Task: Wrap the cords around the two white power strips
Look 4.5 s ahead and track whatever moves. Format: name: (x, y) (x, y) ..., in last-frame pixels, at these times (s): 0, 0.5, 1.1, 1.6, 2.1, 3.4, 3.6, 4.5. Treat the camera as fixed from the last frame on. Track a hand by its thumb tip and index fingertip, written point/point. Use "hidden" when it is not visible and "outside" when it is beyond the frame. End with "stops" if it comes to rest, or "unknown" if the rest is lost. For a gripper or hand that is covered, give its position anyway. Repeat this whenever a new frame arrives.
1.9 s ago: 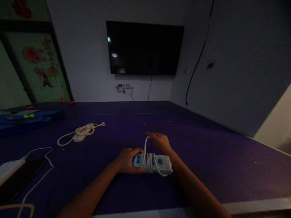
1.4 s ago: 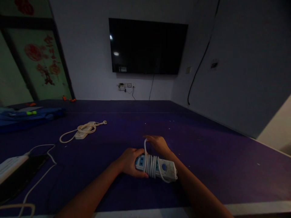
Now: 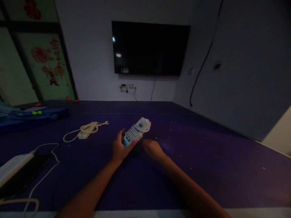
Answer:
white power strip with blue sockets and cord: (135, 132) (126, 129) (132, 128) (136, 129) (142, 127) (179, 131) (184, 132) (185, 133)
left hand: (136, 141)/(125, 129) (127, 133)/(124, 133) (128, 136)/(125, 130) (137, 144)/(129, 131) unknown
right hand: (144, 145)/(139, 142) (139, 150)/(133, 147) (141, 143)/(136, 142) (137, 146)/(140, 134) (146, 140)/(149, 130) unknown

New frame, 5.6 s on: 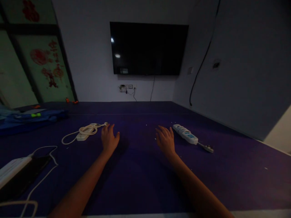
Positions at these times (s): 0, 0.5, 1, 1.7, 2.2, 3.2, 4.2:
plain white power strip with cream cord: (85, 133) (85, 133) (102, 131) (128, 127) (134, 140) stops
left hand: (118, 132)/(115, 125) (94, 132)/(82, 125) unknown
right hand: (158, 134)/(155, 130) (149, 139)/(146, 137) (148, 140)/(145, 139) (149, 138)/(147, 133) (144, 144)/(142, 137) (150, 142)/(147, 139) (141, 144)/(138, 138)

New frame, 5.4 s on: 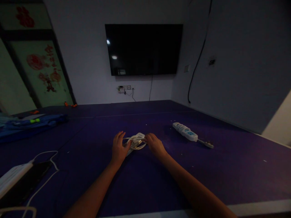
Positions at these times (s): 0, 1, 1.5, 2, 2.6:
left hand: (130, 141)/(126, 133) (130, 142)/(130, 136) (131, 141)/(131, 142) (135, 144)/(135, 146) (143, 154)/(143, 151)
right hand: (145, 140)/(144, 140) (148, 139)/(144, 135) (150, 139)/(145, 138) (152, 134)/(152, 129) (144, 148)/(143, 131)

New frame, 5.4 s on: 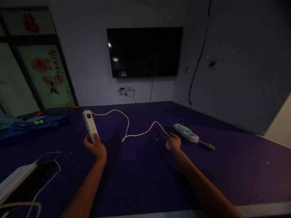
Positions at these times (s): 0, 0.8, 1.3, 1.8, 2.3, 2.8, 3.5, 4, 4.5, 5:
plain white power strip with cream cord: (91, 127) (128, 130) (154, 156) (150, 158) (121, 128) (124, 134) (137, 139) (148, 148) (145, 140) (122, 130)
left hand: (95, 135)/(89, 135) (123, 144)/(116, 134) (139, 164)/(137, 150) (140, 159)/(135, 145) (124, 138)/(114, 130) (121, 141)/(118, 132) (126, 146)/(131, 137) (135, 155)/(139, 141) (140, 154)/(136, 138) (124, 138)/(118, 133)
right hand: (169, 137)/(168, 133) (155, 134)/(157, 123) (159, 133)/(156, 130) (173, 127)/(169, 122) (152, 142)/(143, 136) (141, 149)/(137, 148) (154, 136)/(150, 136) (160, 129)/(157, 130) unknown

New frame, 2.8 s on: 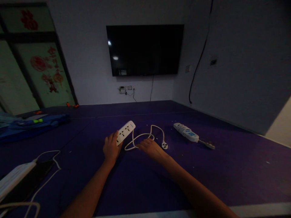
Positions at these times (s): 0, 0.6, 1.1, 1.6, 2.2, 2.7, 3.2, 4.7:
plain white power strip with cream cord: (124, 133) (136, 139) (147, 147) (145, 139) (121, 129) (122, 129) (124, 131) (133, 137)
left hand: (121, 140)/(117, 131) (125, 145)/(130, 136) (134, 154)/(138, 140) (139, 153)/(135, 137) (124, 137)/(118, 132) (122, 139)/(113, 132) (122, 141)/(116, 132) (125, 145)/(127, 133)
right hand: (140, 149)/(136, 147) (154, 135)/(149, 135) (160, 128)/(157, 129) unknown

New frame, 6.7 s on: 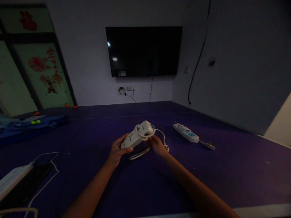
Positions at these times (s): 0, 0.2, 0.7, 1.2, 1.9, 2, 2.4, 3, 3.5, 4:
plain white power strip with cream cord: (137, 136) (129, 130) (118, 132) (120, 131) (125, 133) (125, 133) (127, 136) (127, 138) (130, 147) (137, 154)
left hand: (133, 149)/(130, 135) (128, 142)/(123, 132) (121, 139)/(115, 134) (121, 139)/(113, 132) (117, 142)/(119, 131) (118, 143)/(119, 131) (125, 147)/(121, 133) (127, 146)/(120, 132) (125, 154)/(134, 140) (128, 158)/(139, 148)
right hand: (148, 137)/(143, 139) (142, 141)/(140, 136) (134, 153)/(134, 153) (139, 154)/(137, 152) (149, 145)/(143, 143) (151, 143)/(144, 140) (151, 143)/(143, 139) (146, 146)/(138, 143) (144, 149)/(135, 146) (146, 145)/(138, 141)

